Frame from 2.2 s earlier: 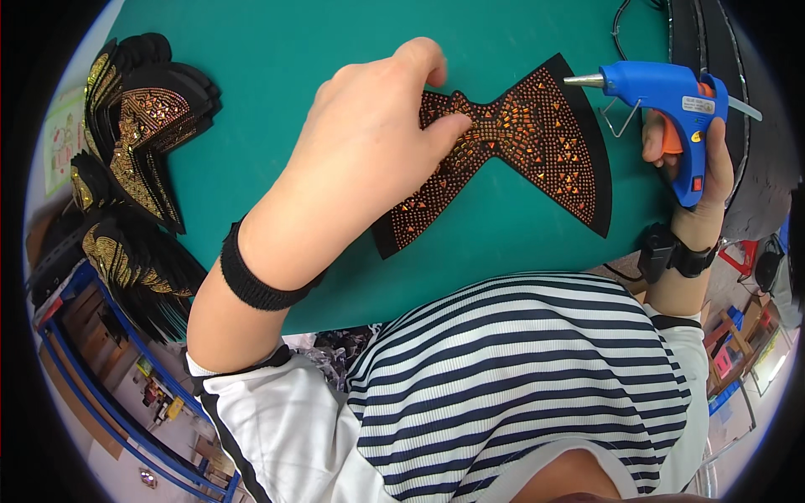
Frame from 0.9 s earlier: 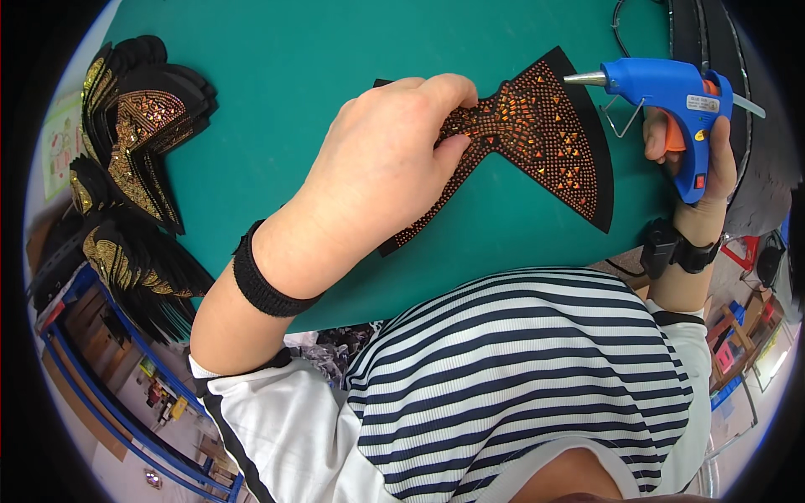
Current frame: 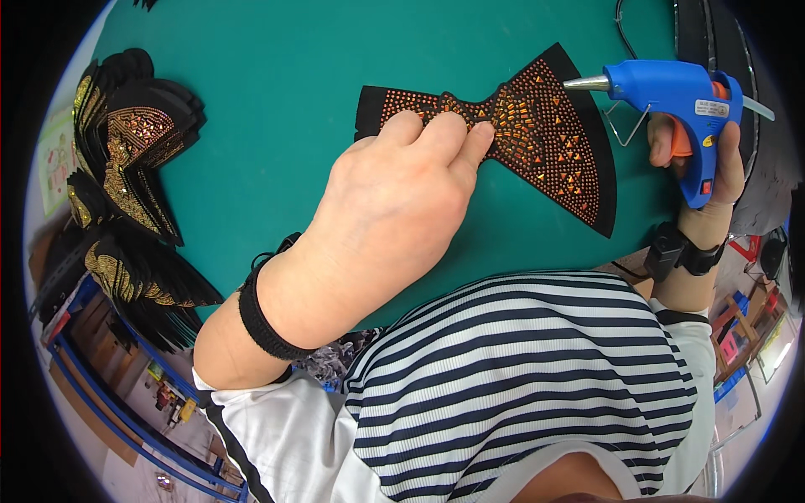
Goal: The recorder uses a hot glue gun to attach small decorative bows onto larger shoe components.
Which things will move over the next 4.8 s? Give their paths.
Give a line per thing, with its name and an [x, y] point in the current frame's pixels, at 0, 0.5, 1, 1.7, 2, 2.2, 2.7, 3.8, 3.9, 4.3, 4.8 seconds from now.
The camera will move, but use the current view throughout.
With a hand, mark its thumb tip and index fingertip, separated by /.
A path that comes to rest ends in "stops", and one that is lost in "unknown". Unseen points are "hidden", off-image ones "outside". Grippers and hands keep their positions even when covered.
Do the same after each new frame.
blue hot glue gun: [682, 103] [682, 103] [684, 99] [686, 104] [685, 103] [685, 105] [686, 100] [666, 76] [666, 75] [676, 87] [685, 102]
large black rhinestone shoe component: [503, 136] [503, 136] [503, 136] [503, 136] [503, 136] [503, 136] [495, 135] [124, 171] [127, 161] [68, 223] [68, 223]
small rhinestone bow: [488, 123] [488, 123] [488, 123] [488, 123] [488, 123] [488, 123] [485, 128] [137, 145] [139, 137] [127, 151] [109, 177]
left hand: [435, 178]/[479, 125] [436, 178]/[474, 127] [438, 163]/[477, 121] [407, 172]/[444, 131] [425, 173]/[473, 130] [425, 169]/[479, 124] [395, 151]/[375, 85] [111, 181]/[108, 176] [115, 181]/[111, 177] unknown
right hand: [735, 127]/[655, 84] [739, 132]/[660, 91] [739, 125]/[661, 89] [739, 131]/[662, 91] [740, 129]/[661, 90] [741, 132]/[662, 88] [738, 127]/[664, 89] [710, 90]/[659, 77] [710, 91]/[659, 77] [718, 99]/[661, 88] [734, 127]/[660, 87]

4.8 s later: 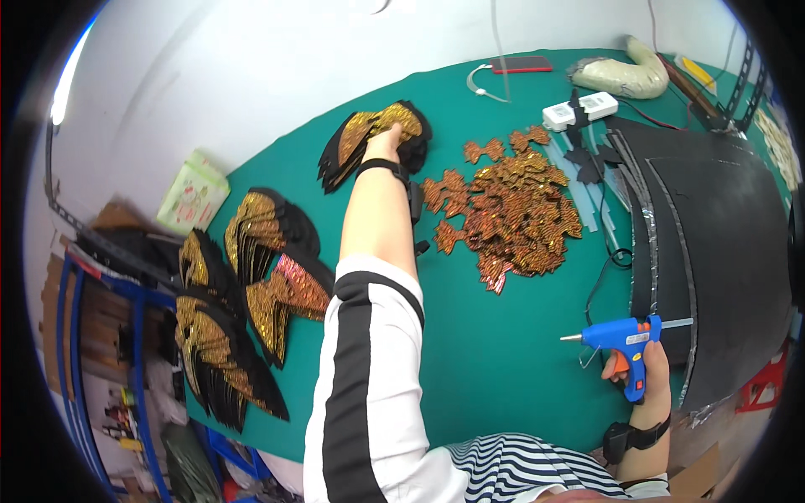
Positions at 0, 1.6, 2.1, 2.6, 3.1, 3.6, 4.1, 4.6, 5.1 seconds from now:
blue hot glue gun: [626, 341] [645, 323] [678, 317] [671, 309] [677, 304] [684, 299] [679, 302] [678, 316] [663, 322]
stack of black rhinestone shoe components: [374, 132] [381, 132] [481, 330] [503, 319] [493, 349] [493, 349] [493, 349] [493, 349] [502, 337]
left hand: [398, 124]/[392, 133] [403, 135]/[403, 135] [528, 386]/[509, 366] [560, 395]/[546, 379] [458, 429]/[460, 417] [398, 342]/[402, 335] [403, 330]/[408, 322] [428, 343]/[428, 324] [440, 330]/[435, 290]
right hand: [654, 342]/[616, 336] [671, 328]/[633, 326] [700, 321]/[671, 320] [694, 315]/[664, 307] [697, 312]/[669, 297] [700, 305]/[673, 289] [696, 310]/[666, 299] [697, 322]/[668, 320] [689, 324]/[650, 312]

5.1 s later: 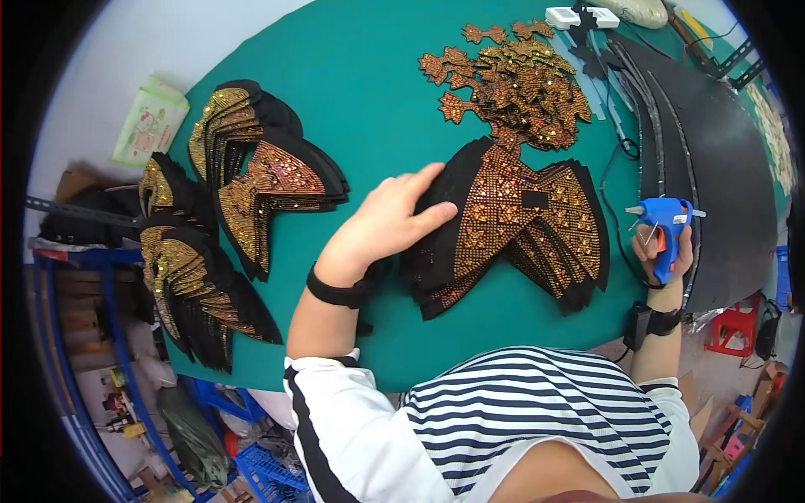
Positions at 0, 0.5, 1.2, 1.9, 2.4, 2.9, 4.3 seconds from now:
blue hot glue gun: [668, 221] [670, 220] [660, 228] [660, 233] [658, 232] [660, 234] [622, 210]
stack of black rhinestone shoe components: [516, 220] [526, 224] [536, 230] stops
small rhinestone bow: [463, 107] [463, 107] [463, 107] [457, 120] [461, 126] [460, 134] [471, 123]
left hand: [453, 209]/[441, 166] [471, 226]/[454, 181] [445, 209]/[442, 163] [446, 123]/[433, 100] [443, 122]/[444, 119] [446, 133]/[433, 122] [448, 109]/[444, 103]
right hand: [692, 228]/[656, 210] [690, 229]/[659, 213] [687, 236]/[648, 226] [687, 241]/[646, 233] [685, 241]/[642, 230] [686, 243]/[643, 229] [652, 225]/[625, 205]

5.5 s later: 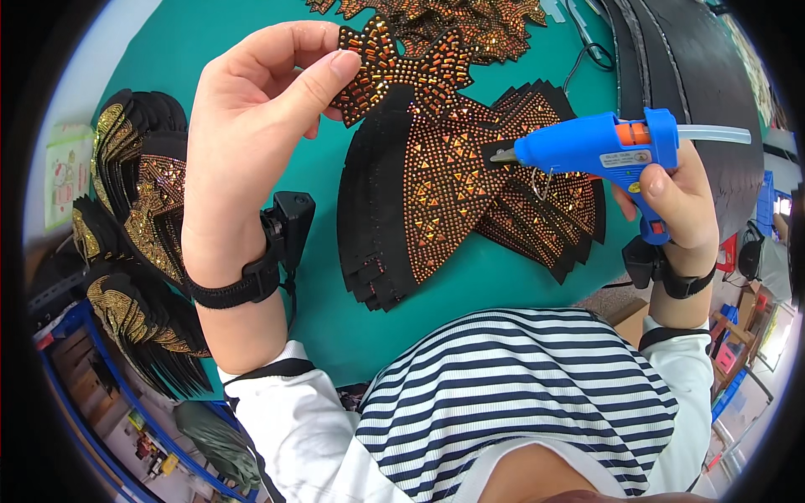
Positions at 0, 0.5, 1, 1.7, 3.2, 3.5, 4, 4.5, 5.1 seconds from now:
blue hot glue gun: [608, 150] [605, 148] [623, 152] [616, 162] [672, 124] [660, 105] [652, 112] [648, 119] [648, 122]
small rhinestone bow: [405, 70] [401, 69] [412, 74] [421, 82] [443, 96] [520, 171] [516, 176] [502, 155] [506, 153]
left hand: [352, 56]/[354, 45] [350, 57]/[351, 44] [357, 55]/[357, 41] [366, 62]/[366, 50] [394, 73]/[393, 55] [478, 153]/[464, 130] [473, 180]/[465, 146] [457, 165]/[461, 139] [465, 163]/[473, 136]
right hand: [649, 173]/[602, 143] [642, 174]/[602, 146] [662, 182]/[618, 149] [636, 204]/[616, 160] [726, 137]/[655, 104] [701, 110]/[646, 98] [697, 118]/[635, 102] [698, 127]/[630, 100] [699, 130]/[628, 104]

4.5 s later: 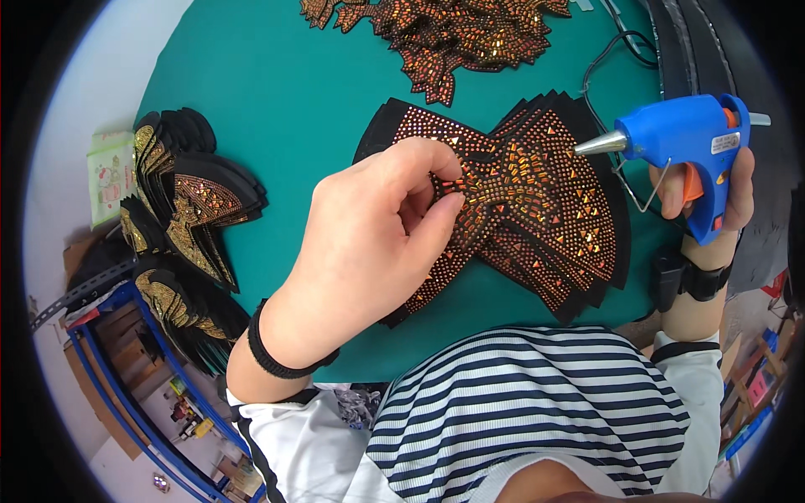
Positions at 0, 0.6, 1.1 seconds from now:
left hand: [446, 202]/[448, 174] [455, 199]/[461, 171] [430, 212]/[457, 183]

